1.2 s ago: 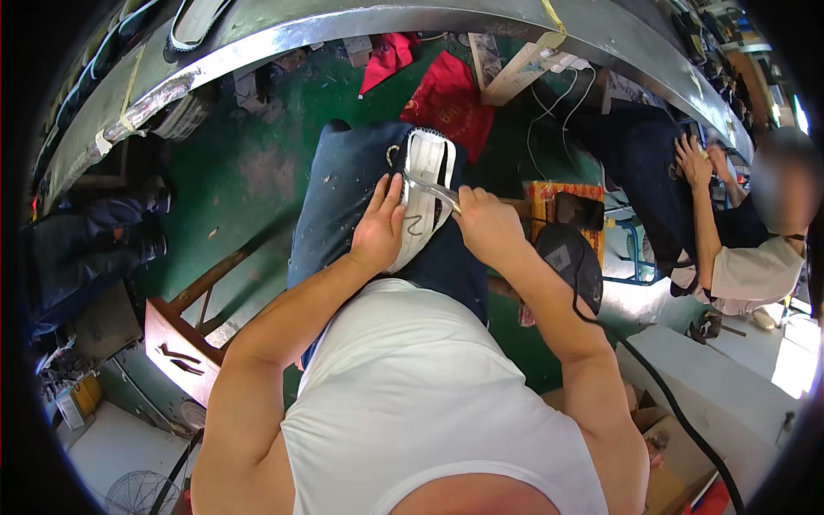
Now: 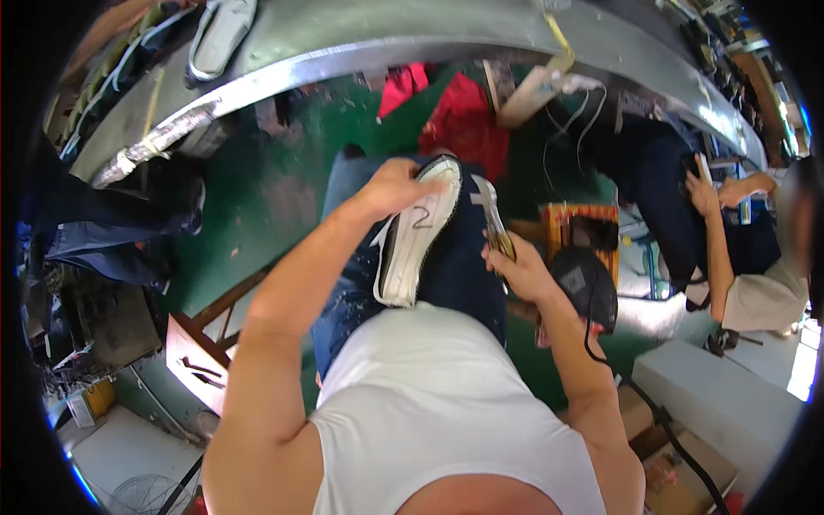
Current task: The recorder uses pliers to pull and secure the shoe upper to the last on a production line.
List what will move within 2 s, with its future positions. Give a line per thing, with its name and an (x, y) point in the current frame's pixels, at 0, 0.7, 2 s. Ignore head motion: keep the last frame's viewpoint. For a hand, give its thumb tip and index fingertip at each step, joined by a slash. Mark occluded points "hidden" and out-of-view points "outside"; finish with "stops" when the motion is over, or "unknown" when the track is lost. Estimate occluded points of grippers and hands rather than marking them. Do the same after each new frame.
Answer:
shoe on last with white insole: (417, 232) (433, 232) (439, 232)
metal lasting pliers: (494, 224) (450, 249) (483, 190)
left hand: (440, 196)/(426, 178) (407, 225)/(409, 211) (431, 239)/(439, 207)
right hand: (489, 255)/(485, 244) (458, 272)/(464, 263) (490, 198)/(477, 215)

